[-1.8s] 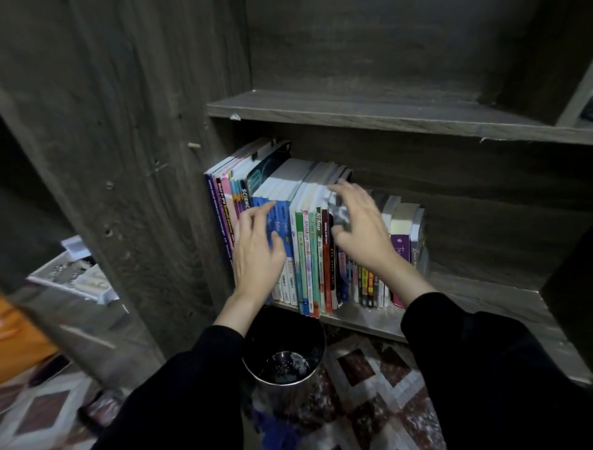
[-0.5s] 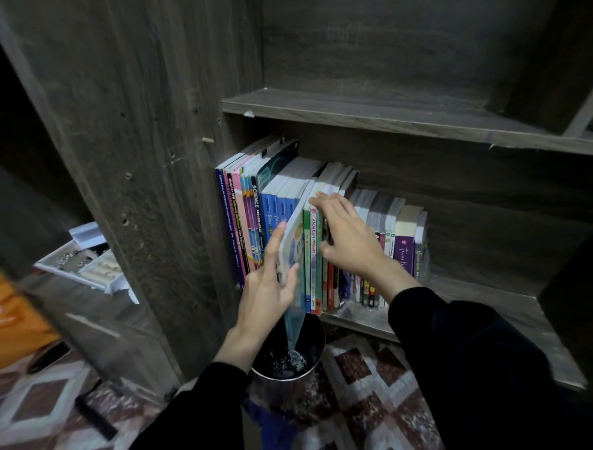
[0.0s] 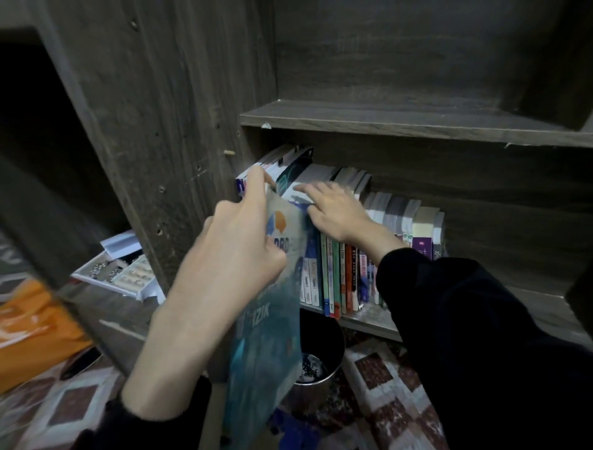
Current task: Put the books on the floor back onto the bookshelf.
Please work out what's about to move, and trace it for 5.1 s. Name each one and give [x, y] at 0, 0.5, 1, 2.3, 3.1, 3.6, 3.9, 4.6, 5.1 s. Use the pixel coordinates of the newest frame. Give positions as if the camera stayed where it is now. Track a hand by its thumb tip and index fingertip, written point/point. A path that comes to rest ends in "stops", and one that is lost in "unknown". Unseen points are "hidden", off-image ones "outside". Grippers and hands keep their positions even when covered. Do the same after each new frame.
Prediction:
teal PBD Plus physics book: [267, 315] [254, 296] [264, 278] [260, 260] [251, 243] [302, 223] [302, 242] [293, 236] [293, 242]
left hand: [272, 230]/[273, 180] [248, 208]/[245, 162] [259, 177]/[254, 128] [241, 168]/[240, 119] [225, 152]/[230, 104] [281, 186]/[281, 148] [294, 233]/[287, 205] [318, 284]/[286, 261] [319, 289]/[288, 260]
right hand: [308, 203]/[297, 186] [293, 218]/[289, 189] [301, 221]/[297, 191] [311, 222]/[312, 195] [313, 223]/[306, 192] [312, 223]/[307, 193] [312, 224]/[306, 194] [311, 223]/[304, 192] [355, 200]/[352, 171]

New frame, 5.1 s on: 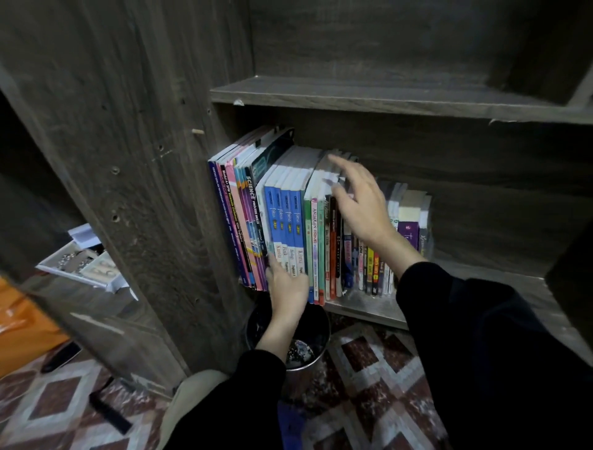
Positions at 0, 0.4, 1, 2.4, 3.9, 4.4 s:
green 7.0 workbook: [309, 243] [309, 243] [308, 233] [198, 318] [279, 208] [272, 223]
left hand: [299, 275]/[268, 247] [301, 228]/[299, 185] [303, 239]/[302, 201] [213, 235]/[207, 189] [263, 166]/[264, 126] [276, 226]/[252, 190]
right hand: [334, 182]/[331, 152] [335, 226]/[324, 179] [317, 222]/[312, 183] [288, 217]/[266, 175] [314, 218]/[298, 181] [299, 215]/[283, 179]

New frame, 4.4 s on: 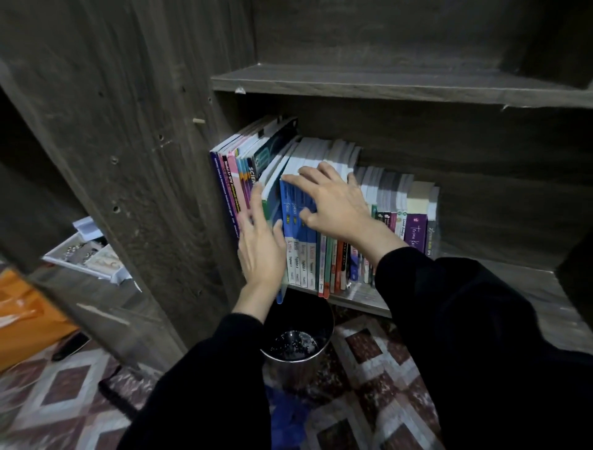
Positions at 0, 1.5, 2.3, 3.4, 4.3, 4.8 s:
pink Anjakan mathematics book: [322, 260] [319, 237] [311, 249] [197, 282] [261, 207] [279, 217]
left hand: [279, 218]/[254, 181] [308, 214]/[315, 168] [310, 245]/[301, 210] [202, 205]/[194, 149] [249, 151]/[247, 101] [286, 231]/[259, 196]
right hand: [302, 206]/[286, 169] [320, 207]/[322, 168] [320, 207]/[322, 173] [311, 205]/[285, 164] [319, 209]/[295, 168] [318, 206]/[292, 167]

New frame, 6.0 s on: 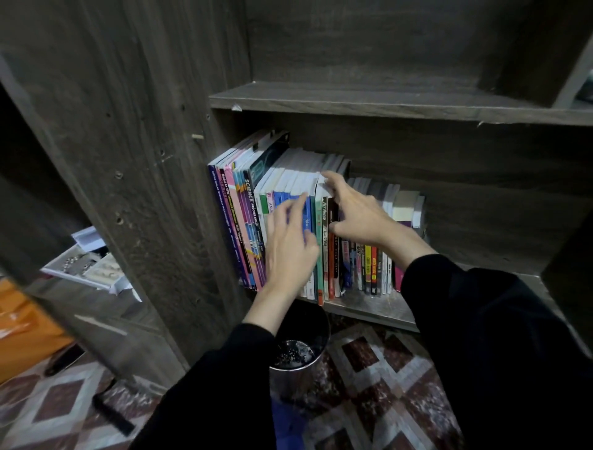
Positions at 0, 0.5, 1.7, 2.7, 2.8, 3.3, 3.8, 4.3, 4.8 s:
mint green OMG 6.0 workbook: [320, 252] [321, 238] [257, 331] [261, 251] [268, 237] [282, 251] [273, 247] [281, 236] hidden
left hand: [306, 227]/[302, 188] [315, 251]/[316, 210] [251, 260]/[269, 223] [243, 176]/[256, 141] [253, 171]/[266, 138] [278, 225]/[269, 195] [296, 332]/[267, 298] [311, 288]/[280, 254] [318, 228]/[300, 179]
right hand: [329, 225]/[319, 172] [333, 224]/[320, 171] [292, 228]/[276, 175] [319, 225]/[296, 179] [321, 224]/[295, 180] [316, 221]/[292, 179] [317, 224]/[290, 180] [314, 225]/[290, 177] [340, 215]/[320, 177]

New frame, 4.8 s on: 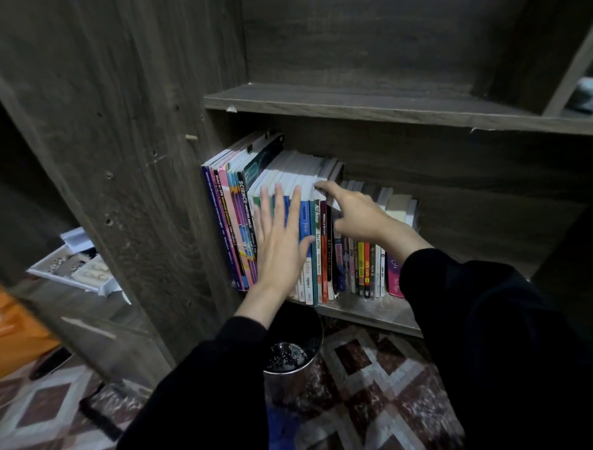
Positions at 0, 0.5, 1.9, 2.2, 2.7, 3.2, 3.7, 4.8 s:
left hand: [312, 230]/[295, 182] [317, 229]/[299, 177] [273, 281]/[267, 217] [271, 281]/[263, 217] [301, 278]/[280, 214] [308, 280]/[279, 214] [346, 254]/[329, 196] [334, 223]/[319, 189]
right hand: [334, 218]/[315, 179] [328, 219]/[313, 178] [278, 286]/[286, 283] [272, 286]/[285, 285] [319, 291]/[334, 275] [317, 286]/[331, 269] [427, 249]/[438, 251] [368, 287]/[360, 283]

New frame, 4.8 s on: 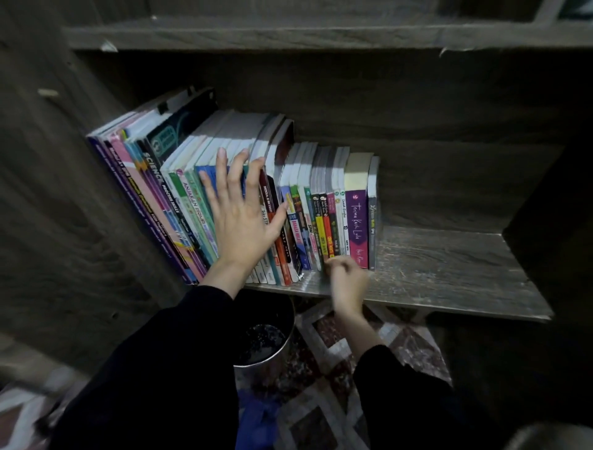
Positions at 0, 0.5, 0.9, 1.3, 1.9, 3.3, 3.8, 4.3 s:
left hand: [284, 196]/[258, 155] [287, 209]/[256, 155] [270, 235]/[249, 154] [273, 235]/[247, 154] [269, 231]/[236, 166] [322, 230]/[327, 207] [317, 222]/[313, 184] [322, 230]/[314, 174]
right hand: [334, 264]/[324, 261] [324, 261]/[313, 260] [288, 212]/[286, 164] [289, 217]/[302, 200] [275, 282]/[275, 284] [361, 234]/[380, 196] [355, 220]/[375, 165] [361, 221]/[359, 162]

